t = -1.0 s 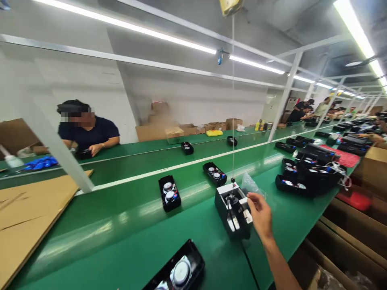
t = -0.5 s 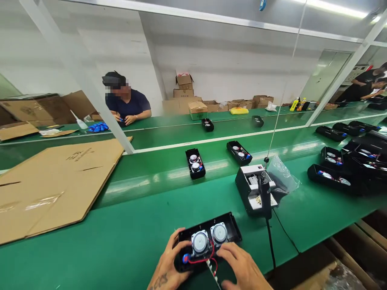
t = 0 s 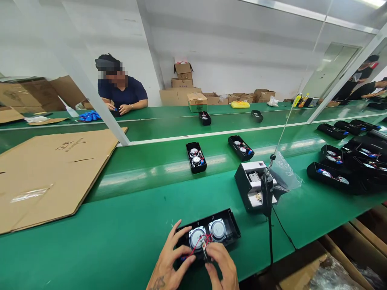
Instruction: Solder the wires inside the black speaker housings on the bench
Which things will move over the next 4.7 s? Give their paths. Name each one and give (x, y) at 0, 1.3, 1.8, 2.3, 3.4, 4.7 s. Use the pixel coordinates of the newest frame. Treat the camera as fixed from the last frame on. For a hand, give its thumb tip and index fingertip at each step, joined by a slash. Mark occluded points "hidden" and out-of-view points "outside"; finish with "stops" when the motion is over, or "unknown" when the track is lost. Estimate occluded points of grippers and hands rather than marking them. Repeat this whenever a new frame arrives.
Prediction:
black speaker housing with two round drivers: (206, 236) (210, 238) (212, 227) (213, 217) (209, 225) (214, 228)
black corded electric screwdriver: (267, 193) (267, 193) (267, 193) (267, 193) (267, 193) (288, 182)
left hand: (189, 254)/(190, 256) (188, 259)/(201, 245) unknown
right hand: (206, 269)/(199, 254) (205, 251)/(200, 257) unknown

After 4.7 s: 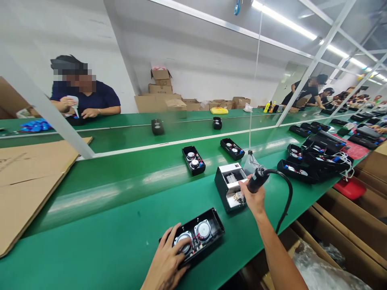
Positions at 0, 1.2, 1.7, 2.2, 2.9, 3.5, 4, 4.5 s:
black corded electric screwdriver: (256, 180) (261, 177) (256, 186) (245, 180) (222, 212) (197, 247) (248, 210) (244, 181)
left hand: (191, 266)/(184, 261) (189, 261)/(186, 260) (188, 261)/(185, 262) (188, 261)/(184, 261) (197, 264)/(197, 249) (194, 255)/(197, 237) (184, 263)/(181, 263) (197, 257)/(199, 250)
right hand: (236, 183)/(243, 181) (244, 175)/(250, 176) (238, 187)/(244, 183) (231, 190)/(237, 187) unknown

